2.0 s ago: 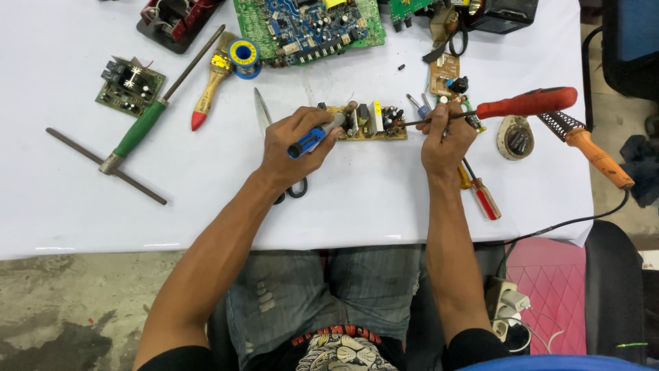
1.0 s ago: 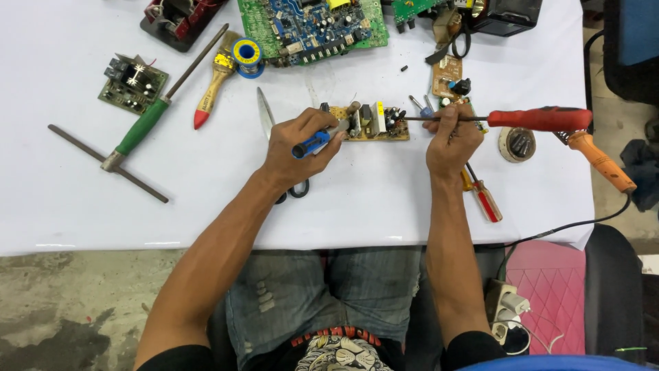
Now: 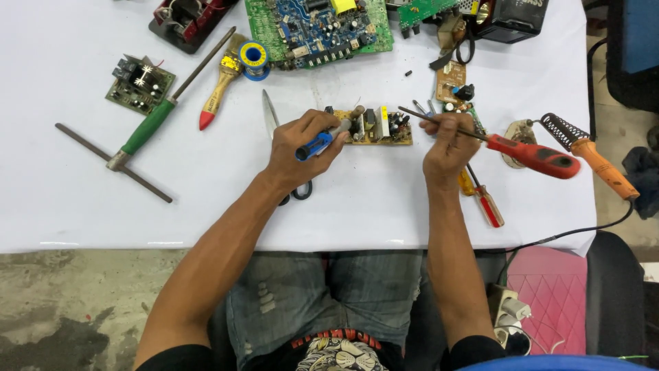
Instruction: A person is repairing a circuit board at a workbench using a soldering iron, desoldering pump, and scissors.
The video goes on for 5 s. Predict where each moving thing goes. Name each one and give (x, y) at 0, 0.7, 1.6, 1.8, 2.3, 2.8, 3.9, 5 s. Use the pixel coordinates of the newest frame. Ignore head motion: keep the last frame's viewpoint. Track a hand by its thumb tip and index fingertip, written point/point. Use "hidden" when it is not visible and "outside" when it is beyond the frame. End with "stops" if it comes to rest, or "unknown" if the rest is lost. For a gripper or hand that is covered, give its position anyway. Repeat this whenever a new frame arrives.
red-handled long screwdriver: (498, 143) (471, 127) (476, 135) (474, 139) (477, 128) (475, 129) (499, 123) (491, 111)
right hand: (449, 116)/(428, 122) (420, 117)/(407, 126) (422, 117)/(408, 125) (423, 116)/(409, 122) (427, 115)/(412, 122) (427, 114)/(413, 123) (453, 110)/(435, 123) (445, 113)/(428, 127)

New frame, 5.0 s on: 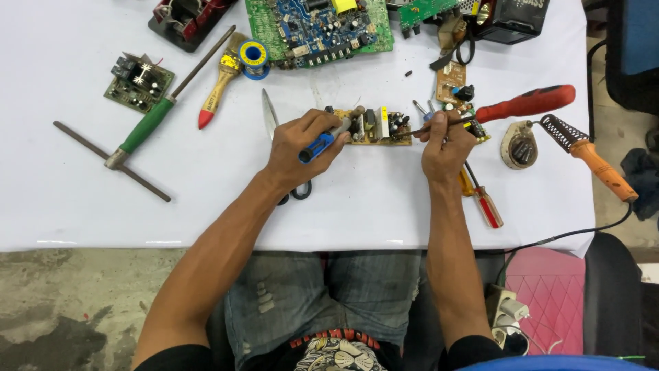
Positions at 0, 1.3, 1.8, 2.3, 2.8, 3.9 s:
red-handled long screwdriver: (491, 112) (472, 126) (432, 163) (383, 155) (380, 141) (386, 214)
blue desoldering pump: (323, 141) (327, 145) (306, 128) (294, 118) (309, 119) (282, 96)
long tan circuit board with yellow transformer: (371, 127) (371, 127) (365, 126) (352, 112) (349, 99) (356, 102)
left hand: (346, 134)/(341, 126) (349, 139)/(342, 132) (333, 119)/(325, 113) (319, 104)/(313, 101) (331, 110)/(326, 105) (311, 82)/(304, 75)
right hand: (445, 114)/(428, 128) (423, 122)/(411, 132) (404, 122)/(396, 118) (363, 127)/(369, 109) (358, 111)/(364, 93) (353, 176)/(341, 167)

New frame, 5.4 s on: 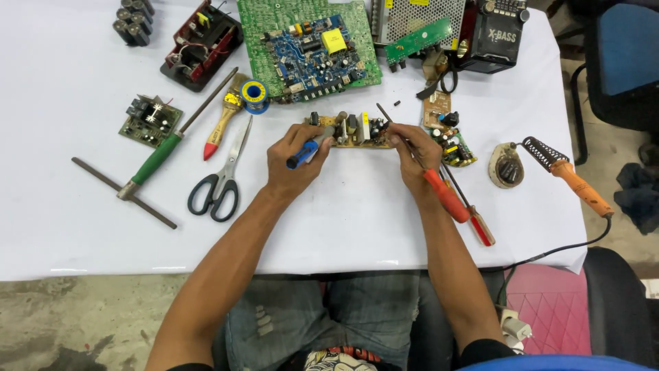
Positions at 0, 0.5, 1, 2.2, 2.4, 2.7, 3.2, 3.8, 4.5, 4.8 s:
red-handled long screwdriver: (430, 176) (442, 172) (475, 154) (467, 143) (457, 143) (449, 147) (467, 160) (438, 153) stops
right hand: (391, 134)/(391, 125) (400, 133)/(395, 128) (421, 129)/(407, 125) (414, 131)/(406, 139) (405, 131)/(399, 139) (399, 133)/(393, 140) (410, 137)/(401, 139) (386, 132)/(386, 135) (392, 128)/(389, 132) (392, 129)/(390, 133)

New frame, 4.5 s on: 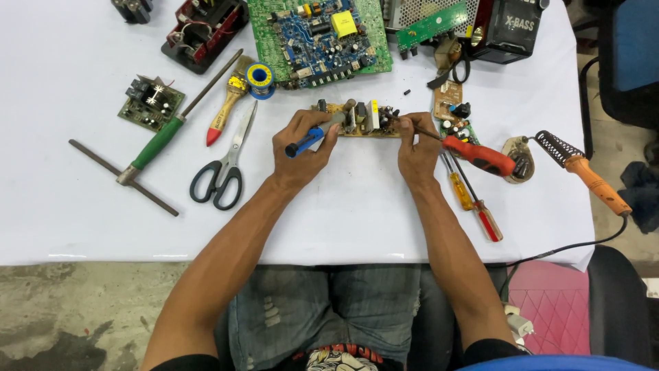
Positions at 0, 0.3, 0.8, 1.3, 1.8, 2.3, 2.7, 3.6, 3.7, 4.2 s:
red-handled long screwdriver: (455, 145) (454, 145) (459, 142) (458, 144) (461, 146) (456, 140) (462, 142) (468, 135) (468, 139) (475, 136)
blue desoldering pump: (314, 135) (311, 135) (306, 134) (306, 131) (309, 134) (317, 132) (305, 122) (311, 124) stops
left hand: (336, 124)/(330, 119) (332, 121)/(326, 118) (325, 121)/(319, 122) (326, 119)/(316, 122) (331, 121)/(317, 123) (336, 126)/(332, 107) (330, 121)/(319, 117) stops
right hand: (402, 118)/(399, 122) (403, 119)/(399, 123) (405, 123)/(401, 128) (403, 122)/(399, 127) (404, 123)/(399, 129) (400, 123)/(396, 130) (406, 122)/(399, 129) (413, 121)/(406, 130) (411, 121)/(404, 131) (422, 120)/(414, 129)

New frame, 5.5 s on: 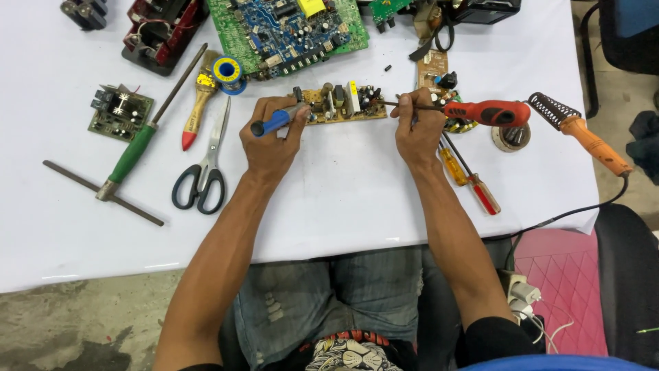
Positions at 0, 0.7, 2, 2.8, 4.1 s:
blue desoldering pump: (281, 118) (282, 118) (283, 119) (289, 125) (292, 129)
right hand: (407, 95)/(401, 106) (407, 95)/(401, 107) (396, 103)/(390, 113) stops

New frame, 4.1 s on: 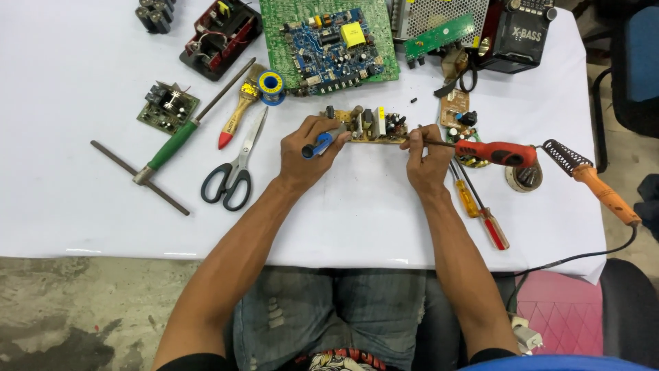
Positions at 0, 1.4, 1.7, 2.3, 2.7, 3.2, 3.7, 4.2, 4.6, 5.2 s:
red-handled long screwdriver: (468, 148) (482, 149) (485, 147) (478, 144) (477, 148) (476, 150) (476, 152) (463, 155) (459, 152) (485, 152)
right hand: (417, 129)/(410, 138) (427, 128)/(419, 136) (431, 127)/(422, 136) (427, 126)/(420, 136) (431, 125)/(423, 133) (429, 124)/(422, 132) (427, 124)/(420, 132) (416, 127)/(412, 132) (408, 123)/(407, 127) (429, 127)/(421, 133)

